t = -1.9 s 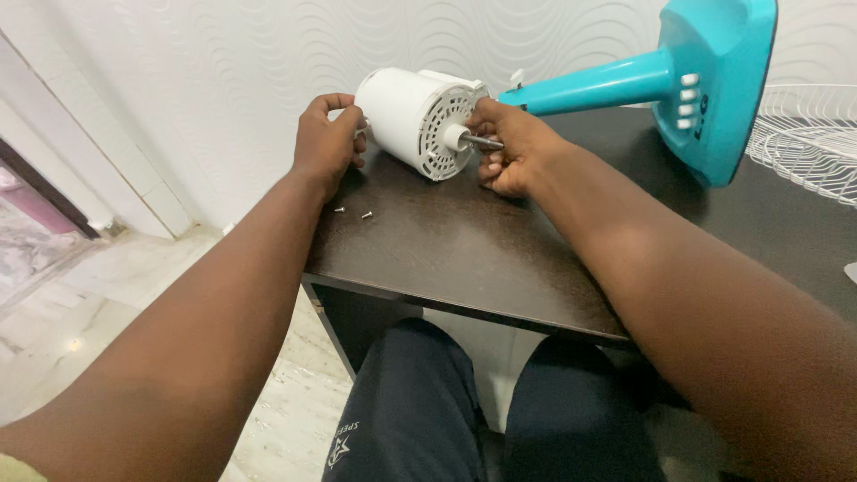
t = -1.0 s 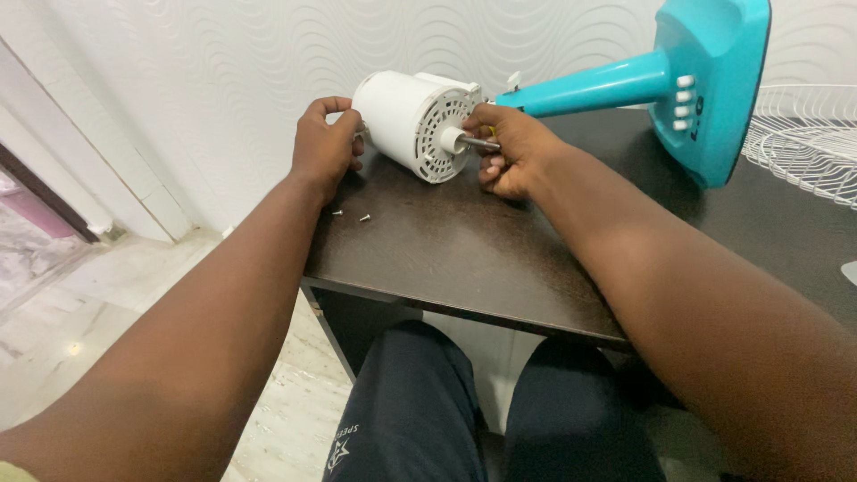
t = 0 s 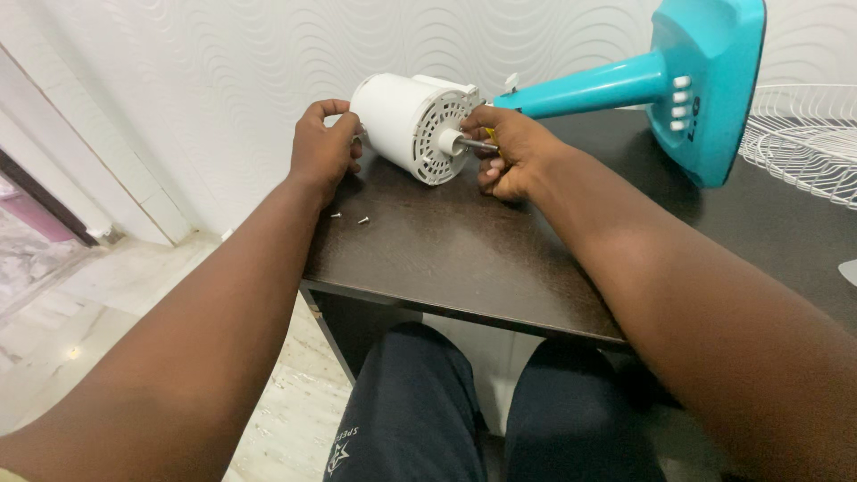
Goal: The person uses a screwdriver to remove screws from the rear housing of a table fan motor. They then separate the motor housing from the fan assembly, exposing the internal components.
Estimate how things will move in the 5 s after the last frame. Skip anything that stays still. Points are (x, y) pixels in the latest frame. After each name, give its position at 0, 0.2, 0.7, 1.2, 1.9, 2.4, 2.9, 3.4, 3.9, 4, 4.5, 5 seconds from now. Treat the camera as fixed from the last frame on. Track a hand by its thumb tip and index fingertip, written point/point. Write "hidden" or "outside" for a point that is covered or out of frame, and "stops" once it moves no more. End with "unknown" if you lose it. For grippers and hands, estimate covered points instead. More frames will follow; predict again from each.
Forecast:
yellow-handled screwdriver: (489, 134) (487, 135) hidden hidden (430, 140) (398, 204) (397, 182) (392, 190) (400, 183) (403, 183) (417, 183) (417, 183)
right hand: (466, 122)/(476, 131) (464, 124)/(478, 130) (466, 127)/(476, 133) (483, 119)/(492, 128) (426, 159)/(441, 143) (402, 221)/(411, 210) (404, 200)/(407, 190) (393, 215)/(398, 206) (403, 208)/(404, 202) (405, 206)/(407, 200) (413, 204)/(419, 190) (414, 209)/(407, 191)

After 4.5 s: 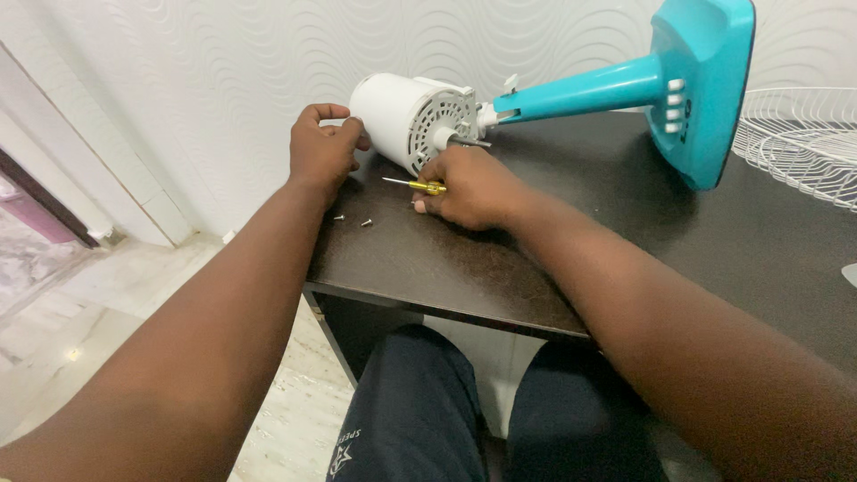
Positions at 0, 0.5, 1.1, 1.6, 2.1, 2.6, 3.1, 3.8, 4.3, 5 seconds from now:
yellow-handled screwdriver: (420, 186) (421, 187) (376, 201) (361, 202) (357, 213) (383, 205) (389, 192) (390, 188) (393, 201) (411, 151)
right hand: (417, 208)/(422, 193) (418, 213)/(411, 195) (377, 225)/(373, 207) (362, 222)/(359, 211) (359, 236)/(350, 224) (383, 233)/(384, 222) (385, 215)/(395, 209) (390, 212)/(403, 207) (390, 225)/(399, 213) (392, 162)/(414, 159)

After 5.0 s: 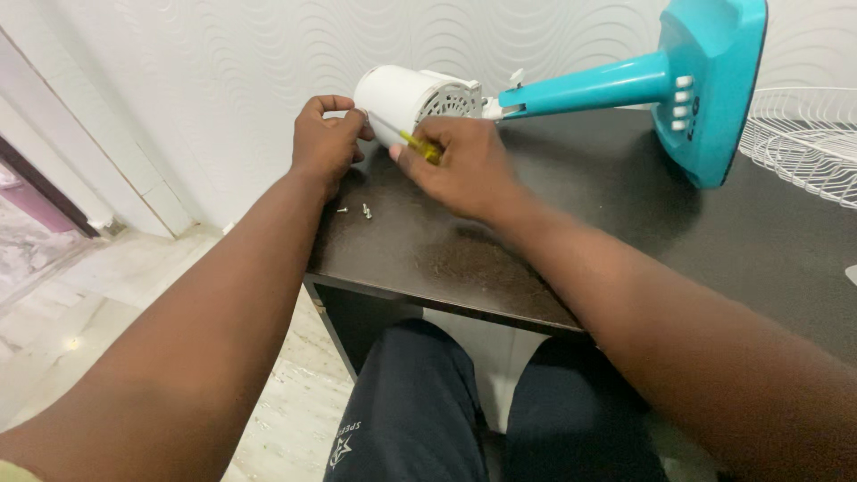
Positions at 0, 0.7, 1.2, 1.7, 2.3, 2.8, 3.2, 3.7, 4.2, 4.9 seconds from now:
table fan with white motor housing: (412, 104) (421, 117) (433, 121) (440, 120) (438, 119) (444, 118) (436, 118) (439, 115) (442, 112) (449, 114)
yellow-handled screwdriver: (416, 143) (517, 92) (522, 95) (521, 97) (520, 97) (522, 98) (514, 102) (517, 101) (528, 98) (528, 97)
left hand: (361, 115)/(348, 105) (364, 106)/(347, 112) (413, 74)/(391, 76) (447, 120)/(416, 89) (443, 123)/(408, 93) (449, 126)/(419, 88) (436, 116)/(395, 112) (410, 120)/(396, 142) (431, 122)/(408, 141) (451, 113)/(433, 147)
right hand: (397, 154)/(419, 152) (479, 104)/(488, 110) (480, 116)/(506, 115) (479, 127)/(508, 111) (476, 126)/(506, 109) (478, 126)/(508, 111) (477, 141)/(500, 119) (480, 130)/(504, 121) (492, 121)/(514, 119) (493, 111)/(503, 114)

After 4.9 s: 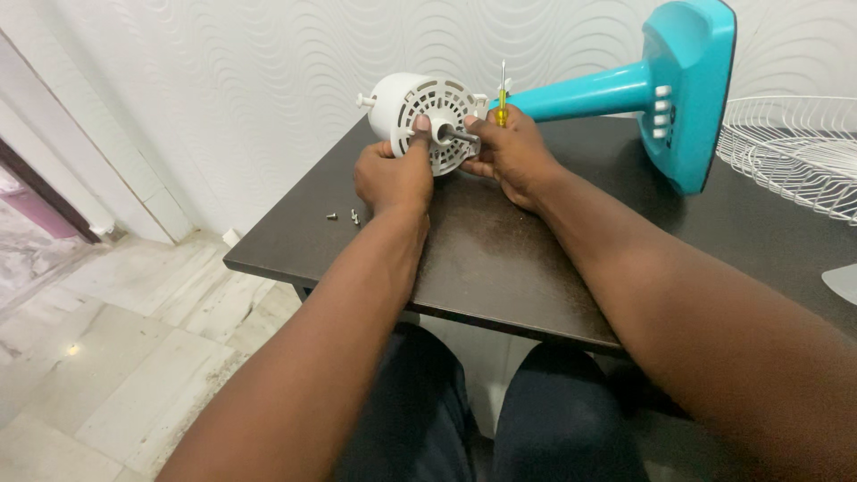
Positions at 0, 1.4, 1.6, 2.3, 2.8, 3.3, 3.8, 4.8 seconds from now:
table fan with white motor housing: (426, 122) (428, 105) (426, 104) (426, 110) (415, 113) stops
yellow-handled screwdriver: (502, 106) (511, 109) (509, 110) (507, 113) (504, 103) (482, 139) (482, 153) (458, 139)
left hand: (426, 121)/(411, 153) (423, 126)/(413, 147) (423, 124)/(414, 144) (362, 103)/(436, 100) (371, 111)/(416, 96) (364, 111)/(403, 94) (368, 112)/(411, 96) (369, 96)/(414, 89)
right hand: (469, 119)/(480, 121) (473, 109)/(469, 112) (472, 110)/(468, 113) (473, 119)/(468, 119) (473, 107)/(479, 116) (481, 136)/(479, 149) (475, 145)/(470, 160) (469, 142)/(472, 140)

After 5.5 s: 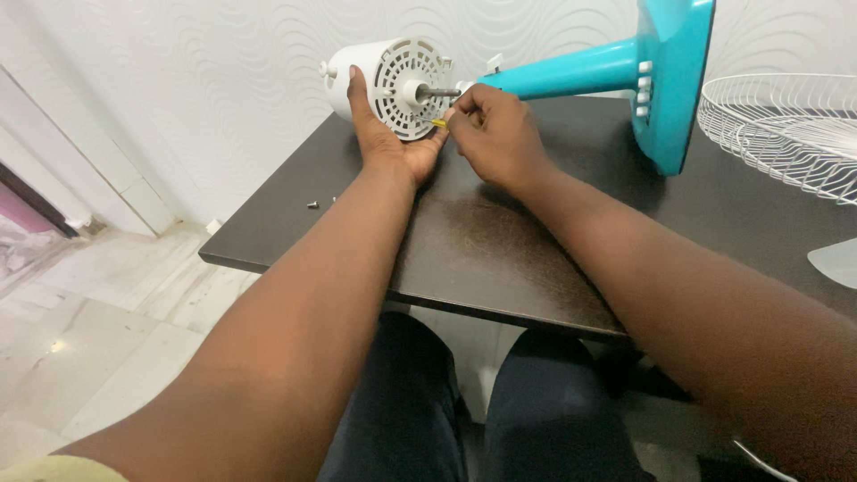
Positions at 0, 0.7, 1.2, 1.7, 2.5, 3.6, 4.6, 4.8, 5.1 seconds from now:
yellow-handled screwdriver: (442, 123) (465, 122) (467, 120) (442, 121) (463, 123) (462, 122) (447, 123) (450, 125) (464, 123)
left hand: (347, 71)/(398, 65) (355, 73)/(399, 64) stops
right hand: (452, 116)/(460, 122) (440, 114)/(465, 86) (448, 106)/(473, 97) (443, 115)/(467, 135) (442, 120)/(457, 110) (441, 124)/(464, 120) (453, 103)/(454, 117) (452, 106)/(455, 139) (441, 124)/(466, 123)

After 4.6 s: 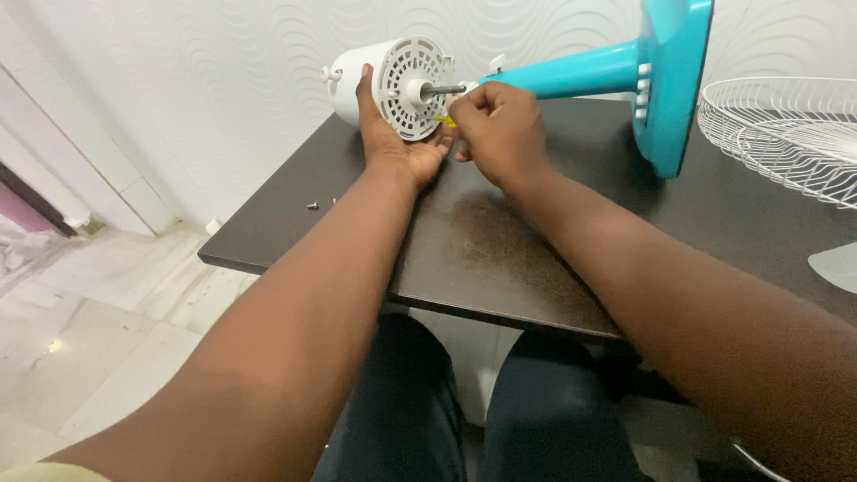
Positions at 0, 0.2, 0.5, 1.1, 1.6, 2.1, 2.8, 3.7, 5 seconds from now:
yellow-handled screwdriver: (449, 122) (451, 124) (466, 122) (464, 122) (466, 123) (461, 121) (461, 121) (465, 111) (464, 119)
right hand: (455, 101)/(455, 115) (453, 105)/(456, 138) (442, 123)/(467, 122) (442, 115)/(457, 108) (441, 121)/(467, 123) (448, 108)/(462, 108) (439, 117)/(456, 83) (441, 110)/(467, 109) (444, 97)/(459, 107)

